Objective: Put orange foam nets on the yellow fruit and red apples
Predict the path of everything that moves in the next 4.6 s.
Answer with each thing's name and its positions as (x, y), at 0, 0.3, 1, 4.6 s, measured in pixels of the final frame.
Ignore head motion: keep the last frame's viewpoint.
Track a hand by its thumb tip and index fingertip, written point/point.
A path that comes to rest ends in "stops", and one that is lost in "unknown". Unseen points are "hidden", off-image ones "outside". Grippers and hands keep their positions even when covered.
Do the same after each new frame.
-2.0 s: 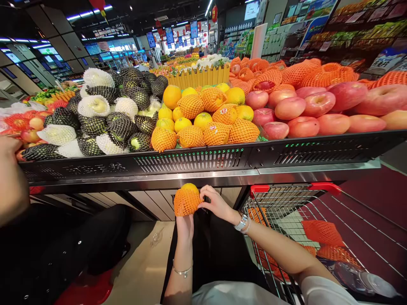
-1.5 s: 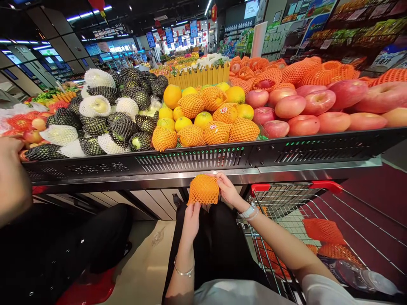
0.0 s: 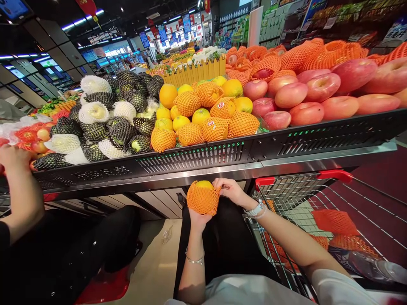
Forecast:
yellow papaya: (203, 195) (200, 198) (220, 176) (180, 98)
orange foam net: (203, 200) (200, 202) (218, 176) (180, 98)
left hand: (194, 190)/(198, 183) (210, 205)/(193, 185) (201, 207)/(206, 204) (181, 212)/(188, 213)
right hand: (218, 191)/(219, 192) (214, 188)/(211, 184) (222, 181)/(226, 167) (201, 211)/(192, 215)

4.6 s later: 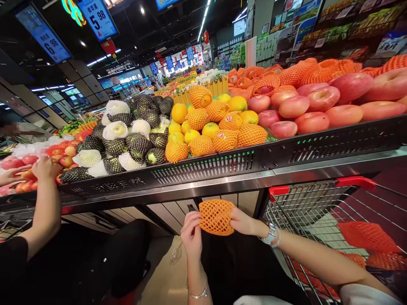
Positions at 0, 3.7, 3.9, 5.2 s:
yellow papaya: hidden (234, 193) (227, 215) (211, 209)
orange foam net: (216, 217) hidden (221, 228) (210, 215)
right hand: (217, 221)/(209, 225) (233, 205)/(240, 185) (234, 232)/(227, 208) (226, 217)/(216, 204)

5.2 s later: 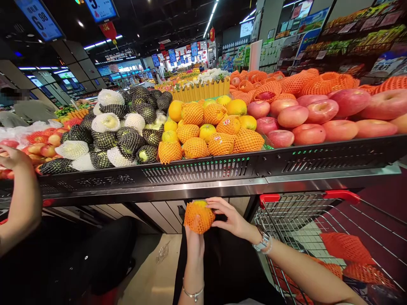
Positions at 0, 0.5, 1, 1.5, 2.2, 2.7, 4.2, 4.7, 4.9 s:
yellow papaya: (200, 214) (204, 215) (201, 212) (218, 199) (212, 218) (210, 211) (225, 98) stops
orange foam net: (198, 219) (203, 217) (200, 212) (216, 199) (212, 219) (210, 213) (225, 97) stops
red-orange foam net: (345, 247) (345, 247) (345, 247) (345, 247) (345, 247) (345, 247) (345, 247) (314, 214) (301, 200)
left hand: (196, 212)/(193, 204) (200, 214)/(201, 205) (208, 217)/(203, 205) (199, 216)/(196, 205) (214, 217)/(204, 203) (213, 217)/(202, 204) (201, 209)/(202, 205) (198, 210)/(200, 207) (197, 210)/(199, 207)
right hand: (214, 224)/(205, 210) (215, 210)/(218, 210) (212, 210)/(205, 205) (220, 201)/(218, 187) (214, 204)/(211, 190) (203, 224)/(210, 195) (342, 203)/(352, 196) unknown

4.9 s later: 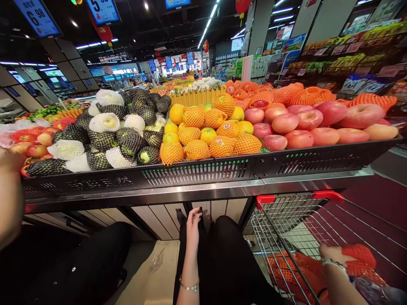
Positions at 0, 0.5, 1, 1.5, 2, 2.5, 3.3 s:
red-orange foam net: (296, 200) (269, 167) (205, 214) (245, 184) (299, 228) stops
left hand: (197, 212)/(199, 209) (197, 216)/(197, 208) (195, 218)/(191, 215) (193, 218)/(193, 210) (199, 213)/(200, 208) (198, 214)/(199, 209) (206, 227)/(211, 225)

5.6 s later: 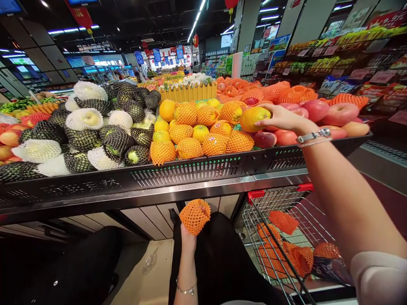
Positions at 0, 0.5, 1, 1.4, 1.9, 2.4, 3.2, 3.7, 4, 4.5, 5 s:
yellow papaya: (255, 119) (250, 117) (240, 187) (226, 199) (228, 213) (214, 210) (199, 206) (211, 210) (203, 210) (205, 210) (226, 199)
orange foam net: hidden (193, 216) (208, 210) (210, 212) (212, 220) (208, 214) (197, 214) (211, 212) (204, 209) (203, 210) (223, 198)
right hand: (254, 123)/(254, 110) (252, 117)/(251, 113) (253, 189)/(242, 171) (228, 213)/(224, 184) (246, 223)/(227, 192) (227, 210)/(218, 187) (216, 216)/(218, 217) (229, 206)/(238, 206) (222, 210)/(220, 198) (205, 228)/(209, 194) (221, 214)/(233, 186)

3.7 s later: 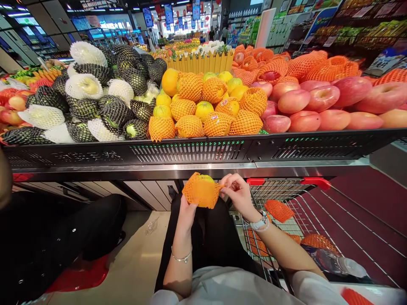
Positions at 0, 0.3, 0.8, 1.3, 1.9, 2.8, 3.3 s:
yellow papaya: (202, 190) (195, 189) (196, 190) (217, 180) (189, 192) (228, 81) (236, 84)
orange foam net: (201, 191) (196, 188) (195, 189) (215, 179) (189, 193) (227, 79) (235, 82)
left hand: (198, 198)/(195, 184) (194, 196)/(188, 187) (197, 196)/(191, 185) (198, 203)/(205, 194) (188, 194)/(179, 181) (172, 191)/(180, 178) (182, 190)/(188, 181)
right hand: (220, 187)/(229, 189) (213, 191)/(213, 179) (196, 205)/(203, 175) (211, 195)/(228, 169) (200, 205)/(196, 184) (226, 94)/(236, 67) unknown

